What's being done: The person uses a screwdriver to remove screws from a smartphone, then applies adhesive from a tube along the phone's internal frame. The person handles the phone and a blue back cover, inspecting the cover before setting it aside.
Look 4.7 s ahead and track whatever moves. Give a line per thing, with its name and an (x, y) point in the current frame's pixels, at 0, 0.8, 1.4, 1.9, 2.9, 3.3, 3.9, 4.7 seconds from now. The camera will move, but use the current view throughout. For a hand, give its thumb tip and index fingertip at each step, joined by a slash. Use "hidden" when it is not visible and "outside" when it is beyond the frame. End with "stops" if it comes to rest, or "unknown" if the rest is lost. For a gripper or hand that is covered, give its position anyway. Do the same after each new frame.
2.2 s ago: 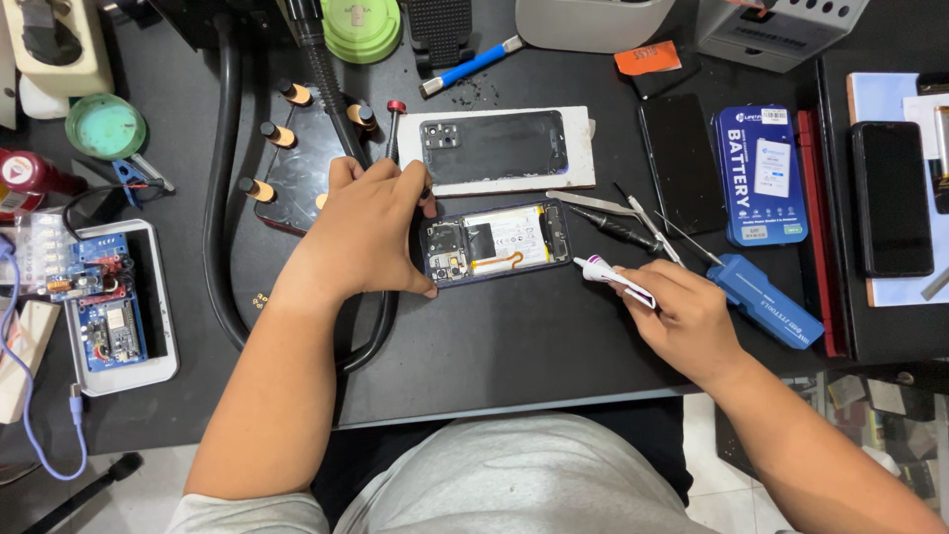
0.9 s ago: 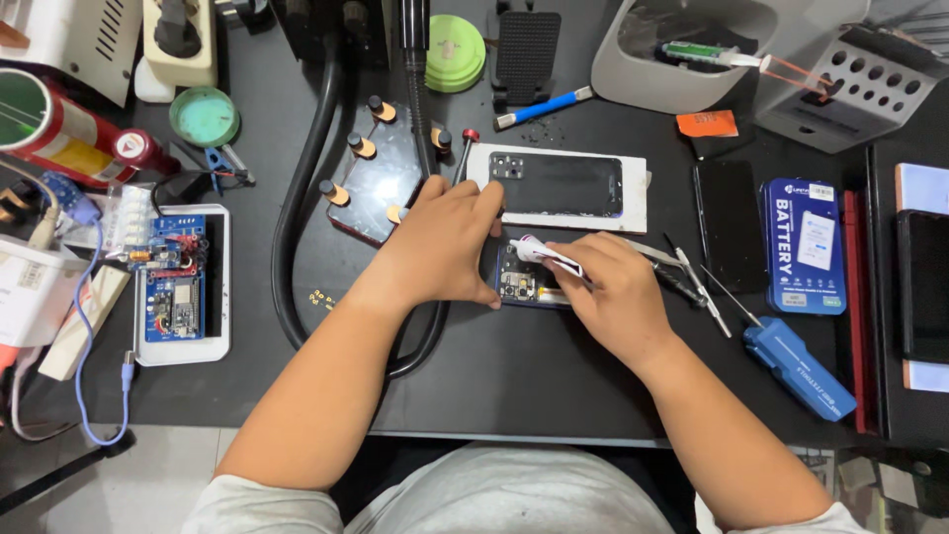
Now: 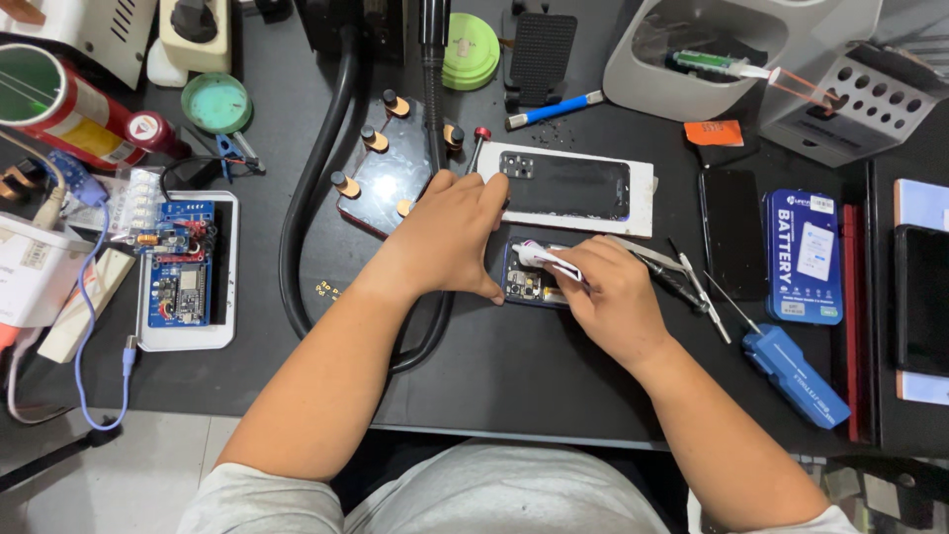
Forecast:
white and purple adhesive tube: (546, 260) (544, 276) (543, 286) (541, 294) (625, 267) (500, 284) (521, 308) (515, 248)
smartphone body: (540, 276) (565, 264) stops
left hand: (495, 304)/(498, 211) (493, 307)/(496, 212) (493, 306)/(496, 215) (493, 305)/(496, 210) (515, 313)/(503, 217) (526, 257)/(513, 241) (525, 334)/(556, 291) (549, 236)/(513, 232)
right hand: (556, 269)/(549, 251) (551, 291)/(545, 269) (547, 296)/(543, 280) (547, 309)/(541, 288) (619, 278)/(635, 256) (514, 317)/(522, 283) (547, 284)/(559, 265) (564, 273)/(590, 263)

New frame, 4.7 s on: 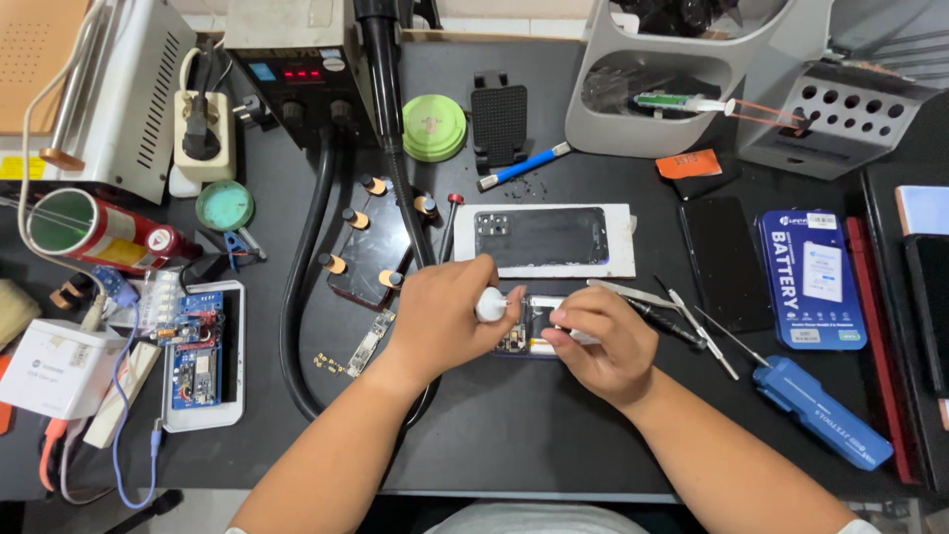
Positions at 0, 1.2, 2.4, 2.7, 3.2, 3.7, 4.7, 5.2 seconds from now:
white and purple adhesive tube: (491, 306) (501, 316) (506, 322) (506, 320) (511, 327) (509, 325) (511, 326) (518, 327)
left hand: (523, 290)/(487, 291) (530, 304)/(497, 296) (515, 320)/(506, 300) (512, 324)/(504, 298) (515, 336)/(507, 305) stops
right hand: (543, 325)/(563, 314) (549, 330)/(557, 319) (521, 330)/(529, 318) (526, 331)/(533, 318) (524, 335)/(533, 322) (529, 332)/(540, 324) (518, 333)/(533, 318) (517, 337)/(539, 324)

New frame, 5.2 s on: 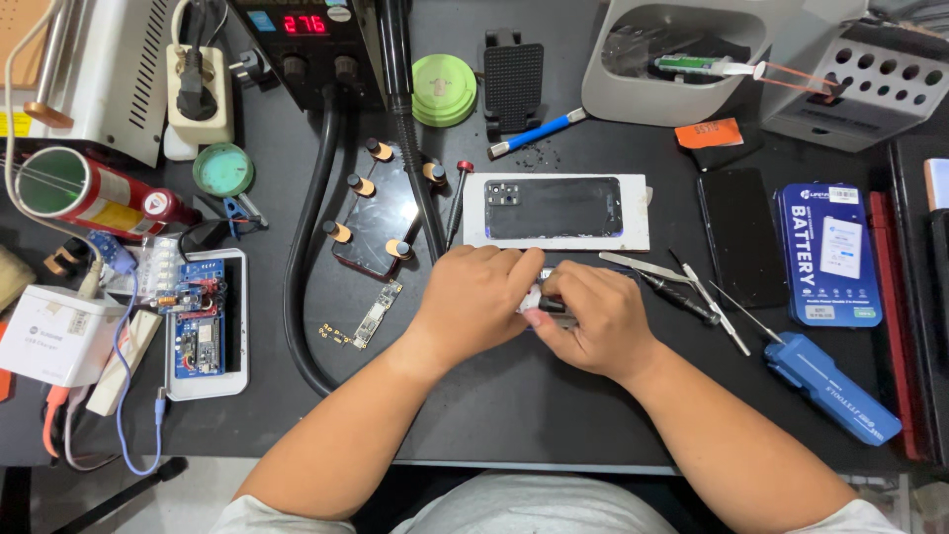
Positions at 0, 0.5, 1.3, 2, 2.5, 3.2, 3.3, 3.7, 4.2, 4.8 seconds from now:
white and purple adhesive tube: (531, 298) (610, 202) (648, 160) stops
smartphone body: (550, 289) (550, 289) (566, 302) (565, 297) (559, 247) (479, 227) (477, 227) (479, 212) (497, 220) (522, 234)
blue phone back cover: (552, 208) (552, 208) (552, 208) (552, 208) (552, 208) (553, 224) (551, 222) (603, 198) (615, 193) (531, 235)
left hand: (527, 302)/(522, 276) (569, 313)/(522, 228) (509, 344)/(532, 241) (509, 329)/(539, 247) (537, 291)/(525, 197) (431, 197)/(498, 174) (427, 196)/(497, 174) (435, 188)/(477, 159) (452, 195)/(494, 165) (480, 209)/(507, 172)
right hand: (527, 310)/(550, 297) (642, 199)/(662, 181) (688, 283)/(719, 262) (573, 351)/(570, 256) (555, 314)/(590, 222) (558, 264)/(550, 227) (563, 255)/(553, 228) (628, 201)/(635, 169) (638, 209)/(650, 175) (564, 248)/(573, 213)

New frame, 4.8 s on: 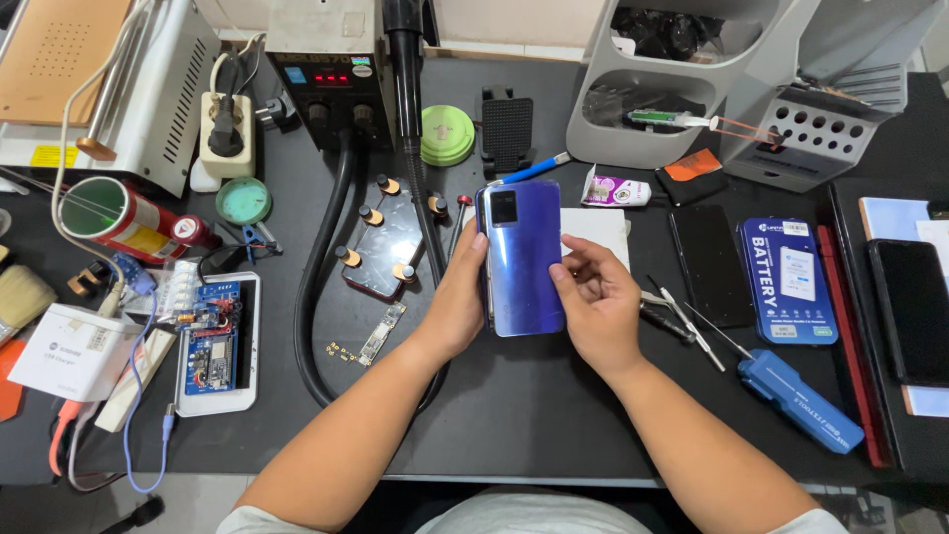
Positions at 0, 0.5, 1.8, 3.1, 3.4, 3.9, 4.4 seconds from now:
smartphone body: (516, 260) (517, 263) (538, 300) (568, 282) (561, 280) (564, 268) (566, 270)
blue phone back cover: (525, 258) (518, 262) (540, 294) (567, 282) (563, 280) (567, 266) (569, 266)
left hand: (479, 236)/(502, 206) (482, 239)/(502, 211) (517, 271)/(552, 253) (521, 263)/(544, 266) (517, 262)/(532, 264) (507, 252)/(534, 245) (503, 251)/(534, 242)
right hand: (553, 273)/(561, 241) (545, 273)/(554, 244) (598, 269)/(584, 260) (641, 233)/(622, 231) (625, 235)/(608, 229) (632, 235)/(624, 224) (640, 240)/(632, 231)

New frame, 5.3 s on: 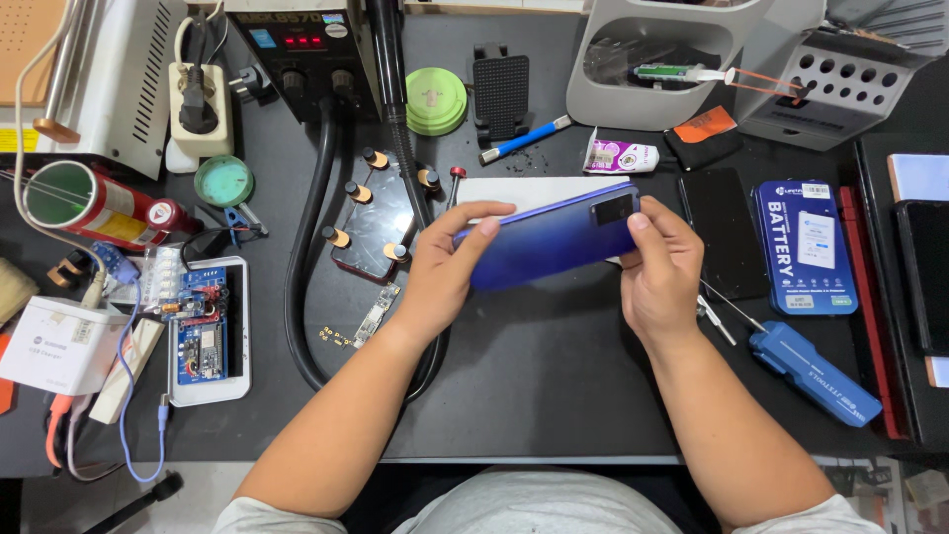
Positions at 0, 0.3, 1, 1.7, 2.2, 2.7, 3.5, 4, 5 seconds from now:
smartphone body: (552, 237) (562, 249) (554, 249) (550, 239) (539, 232) (517, 217) (506, 231) (535, 252) (556, 267)
blue phone back cover: (552, 240) (562, 250) (554, 249) (550, 239) (539, 232) (517, 217) (506, 231) (535, 255) (556, 267)
left hand: (492, 224)/(511, 211) (517, 243)/(535, 236) (513, 235)/(537, 229) (509, 234)/(529, 229) (495, 221)/(522, 215) (472, 209)/(507, 208) (483, 229)/(479, 188) (506, 248)/(508, 226) (522, 255)/(542, 247)
right hand: (638, 219)/(620, 202) (638, 214)/(618, 208) (628, 219)/(593, 201) (600, 222)/(576, 209) (572, 235)/(557, 228) (550, 256)/(534, 245) (561, 261)/(548, 242) (583, 253)/(571, 230) (594, 248)/(584, 241)

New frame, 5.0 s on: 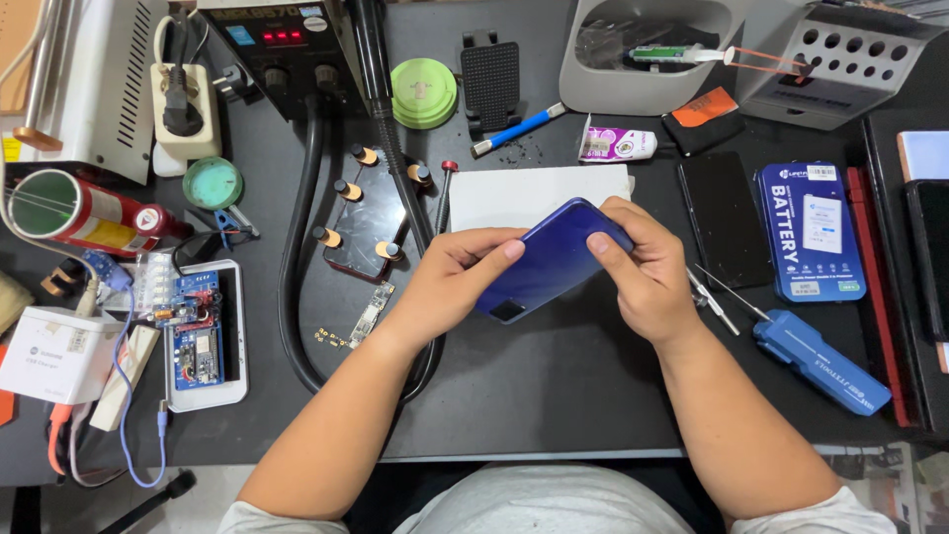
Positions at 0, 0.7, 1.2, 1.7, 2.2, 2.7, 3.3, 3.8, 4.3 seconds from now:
smartphone body: (552, 261) (543, 261) (534, 240) (555, 245) (520, 284) (526, 262) (543, 276) (523, 267) (546, 291)
blue phone back cover: (552, 261) (543, 261) (534, 240) (555, 245) (520, 284) (525, 265) (543, 281) (523, 272) (547, 295)
left hand: (517, 250)/(538, 240) (511, 240)/(536, 235) (494, 220)/(527, 214) (514, 239)/(535, 218) (513, 240)/(524, 228) (474, 224)/(481, 212) (521, 259)/(526, 246) (497, 241)/(503, 235) (532, 274)/(539, 265)
right hand: (590, 240)/(580, 234) (597, 226)/(578, 216) (564, 237)/(555, 231) (584, 239)/(576, 232) (542, 279)/(540, 272) (564, 255)/(556, 250) (563, 266)/(571, 258) (553, 254)/(553, 243) (547, 273)/(583, 271)

